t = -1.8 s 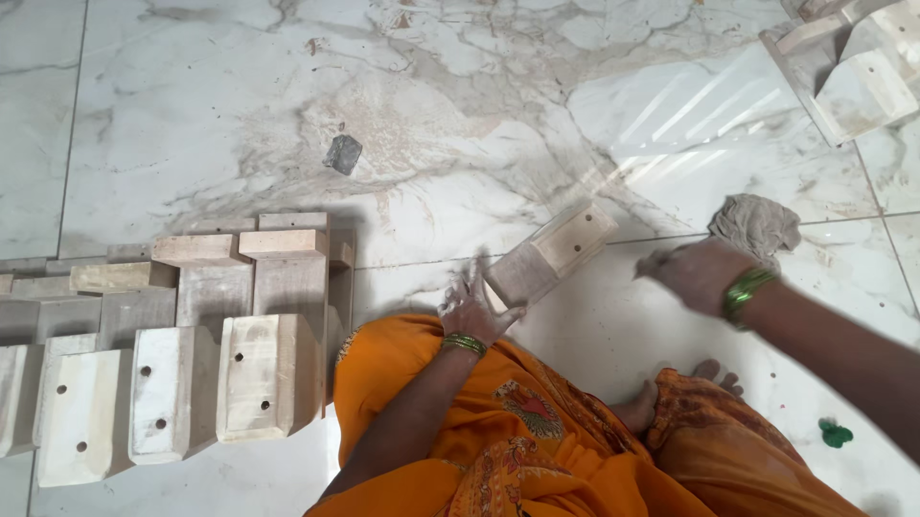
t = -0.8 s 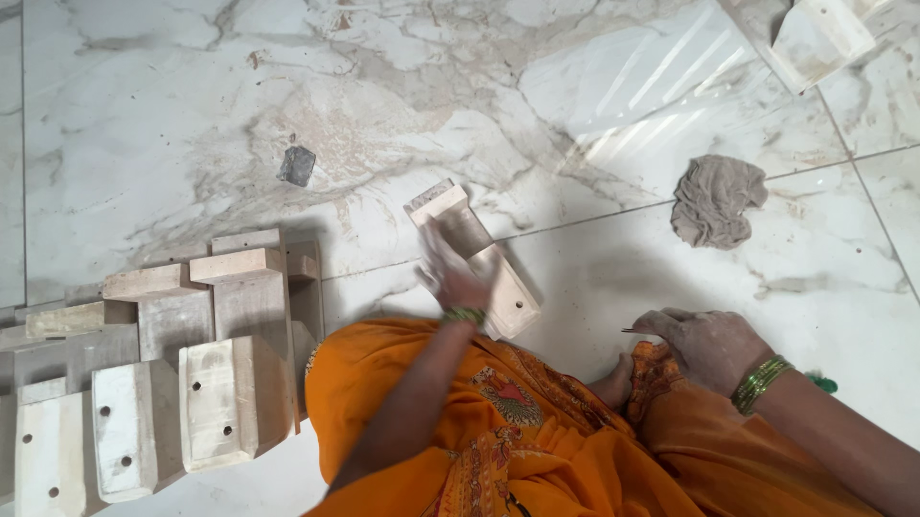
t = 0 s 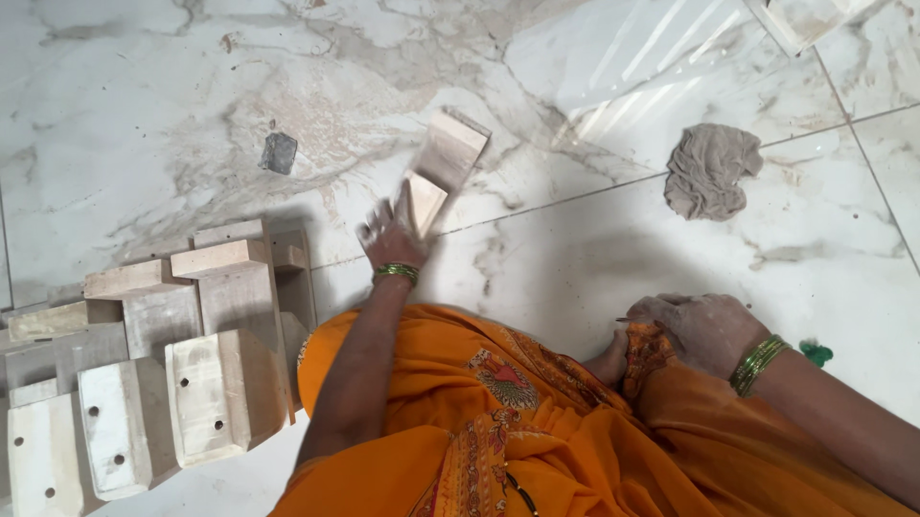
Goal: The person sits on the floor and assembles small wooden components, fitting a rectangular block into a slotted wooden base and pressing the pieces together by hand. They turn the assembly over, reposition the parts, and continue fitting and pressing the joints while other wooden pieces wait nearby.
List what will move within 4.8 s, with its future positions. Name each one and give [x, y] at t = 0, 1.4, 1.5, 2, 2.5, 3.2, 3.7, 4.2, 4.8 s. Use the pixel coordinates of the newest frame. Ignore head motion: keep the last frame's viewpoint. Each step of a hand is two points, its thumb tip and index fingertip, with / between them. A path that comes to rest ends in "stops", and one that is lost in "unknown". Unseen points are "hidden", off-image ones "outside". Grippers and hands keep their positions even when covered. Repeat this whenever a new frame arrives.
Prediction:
wooden bracket with two-holed block: [438, 175] [379, 171] [389, 173] [465, 208] [459, 211] [458, 212] stops
small piece of sandpaper: [625, 319] hidden hidden [593, 289] [582, 165] [533, 193] [542, 187] [585, 158] hidden
left hand: [437, 243]/[402, 185] [356, 228]/[370, 185] [371, 237]/[363, 187] [440, 272]/[402, 201] [427, 270]/[386, 220] [423, 277]/[389, 232] [425, 281]/[396, 236] [403, 265]/[369, 233] [384, 266]/[355, 236]
right hand: [670, 336]/[634, 311] [675, 333]/[650, 307] [674, 334]/[648, 309] [625, 293]/[603, 282] [608, 171]/[589, 154] [544, 204]/[532, 188] [555, 197]/[569, 181] [589, 169]/[589, 151] [654, 306]/[664, 311]

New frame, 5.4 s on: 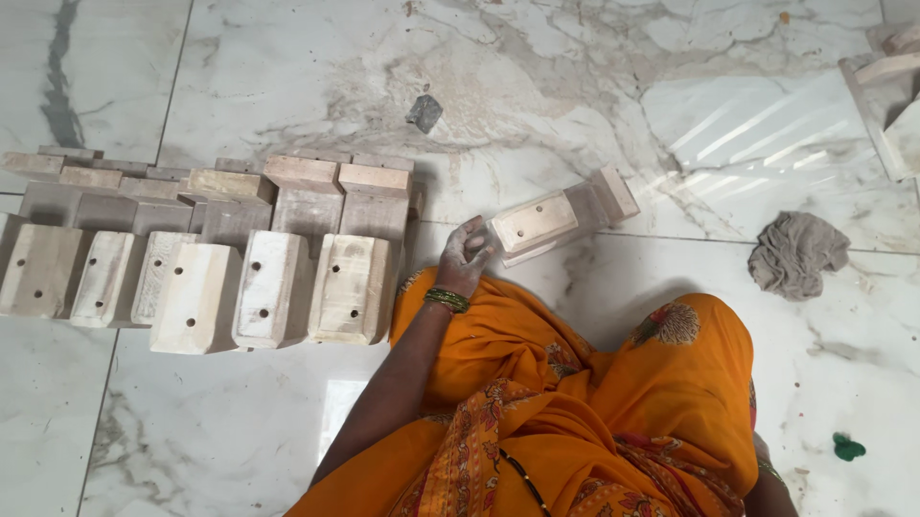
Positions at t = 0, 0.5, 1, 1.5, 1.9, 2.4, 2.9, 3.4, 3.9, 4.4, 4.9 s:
wooden bracket with two-holed block: [562, 215] [568, 214] [571, 230] [565, 248] stops
small piece of sandpaper: hidden hidden hidden [579, 253] [585, 254] [556, 272] [569, 264] [581, 269] [556, 287] [568, 281] [588, 272]
left hand: [494, 248]/[479, 217] [516, 259]/[495, 208] [517, 273]/[512, 222] [501, 306]/[510, 255] [492, 317]/[501, 284] [498, 306]/[498, 286] stops
right hand: [638, 338]/[649, 347] [730, 394]/[740, 408] [656, 290]/[658, 270] [593, 272]/[581, 249] [582, 273]/[580, 259] [571, 279]/[571, 280] [574, 274]/[576, 280] [581, 278]/[579, 270] [566, 285]/[564, 279] [569, 282]/[582, 292] [579, 290]/[590, 300]

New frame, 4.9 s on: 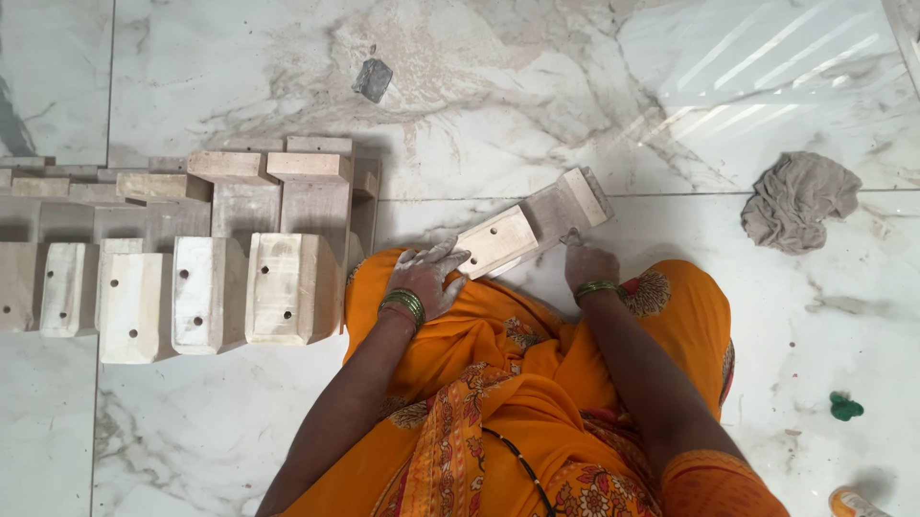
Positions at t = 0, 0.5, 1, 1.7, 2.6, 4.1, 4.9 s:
small piece of sandpaper: [571, 236] [545, 258] [528, 264] [562, 241] [528, 265] [562, 233] [531, 216]
right hand: [562, 255]/[575, 264] [552, 264]/[556, 263] [545, 265]/[556, 278] [573, 254]/[567, 238] [553, 261]/[542, 249] [567, 241]/[571, 246] [540, 232]/[534, 214]

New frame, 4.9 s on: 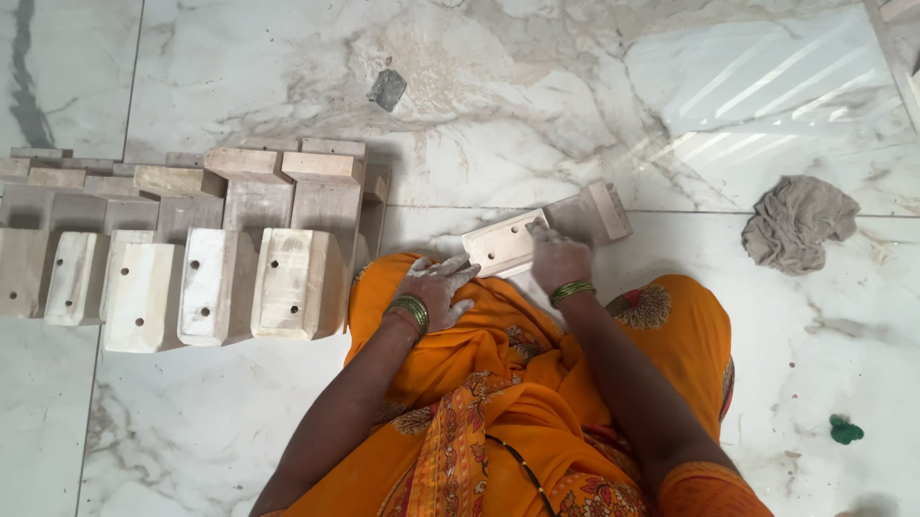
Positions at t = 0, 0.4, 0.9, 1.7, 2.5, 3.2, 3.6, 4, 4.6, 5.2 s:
small piece of sandpaper: [535, 228] [527, 228] [545, 213] [532, 228] [495, 253] [546, 223] [548, 208] [525, 225] [489, 253] [490, 234]
right hand: [544, 244]/[538, 227] [537, 242]/[529, 226] [539, 226]/[545, 230] [539, 244]/[535, 233] [511, 273]/[508, 252] [550, 247]/[549, 234] [547, 222]/[550, 223] [542, 220]/[547, 220] [504, 265]/[493, 241] [505, 255]/[498, 233]

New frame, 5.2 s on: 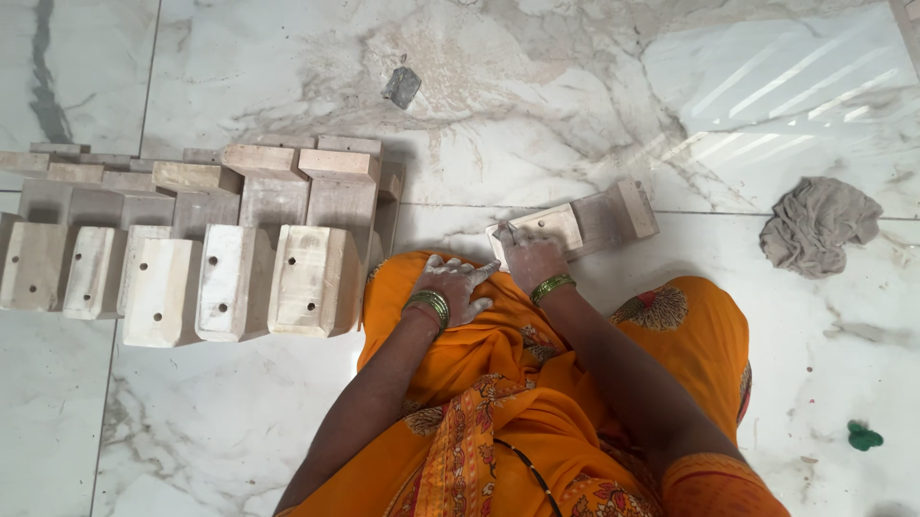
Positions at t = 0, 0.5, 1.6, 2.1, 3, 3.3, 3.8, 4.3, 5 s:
wooden bracket with two-holed block: [572, 225] [572, 222] [573, 225] [576, 224] [549, 196] [547, 197] [548, 199] [554, 220] [561, 245]
small piece of sandpaper: [503, 233] [499, 236] [507, 254] hidden hidden hidden hidden [563, 235] hidden
left hand: [489, 305]/[495, 263] [489, 304]/[493, 259] [485, 302]/[490, 258] [512, 270]/[510, 213] [521, 270]/[509, 218] [522, 271]/[509, 219] [521, 271]/[505, 218] [498, 272]/[510, 225] [499, 284]/[505, 222]
right hand: [518, 255]/[511, 232] [511, 260]/[506, 234] [533, 273]/[524, 247] [607, 245]/[605, 235] [555, 226]/[555, 231] [530, 275]/[531, 282] [525, 283]/[521, 280] [570, 236]/[573, 237] [569, 267]/[560, 242]

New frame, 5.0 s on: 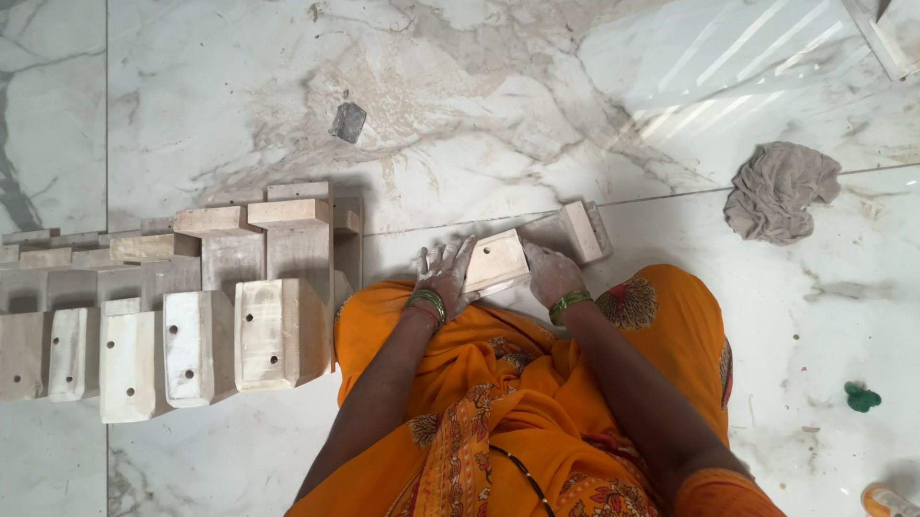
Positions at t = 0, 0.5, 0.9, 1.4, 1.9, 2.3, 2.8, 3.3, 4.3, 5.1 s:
wooden bracket with two-holed block: [530, 250] [532, 260] [530, 258] [530, 257] [532, 257] [533, 257] [528, 250] [530, 257] [522, 246] [482, 213]
small piece of sandpaper: hidden hidden [524, 240] [525, 242] [527, 238] [541, 233] [560, 228] [579, 222] [582, 194] [565, 230]
left hand: [477, 298]/[472, 237] [473, 302]/[470, 238] [472, 301]/[472, 238] [472, 299]/[472, 236] [472, 299]/[473, 237] [474, 297]/[474, 236] [477, 292]/[473, 231] [474, 298]/[474, 237] [521, 286]/[456, 248] [519, 289]/[512, 279]
right hand: [544, 269]/[532, 246] [541, 274]/[530, 254] [538, 262]/[527, 240] [540, 264]/[529, 244] [541, 260]/[529, 239] [545, 267]/[531, 248] [607, 237]/[607, 232] [588, 248]/[595, 228] [591, 202]/[590, 195] [565, 232]/[567, 227]

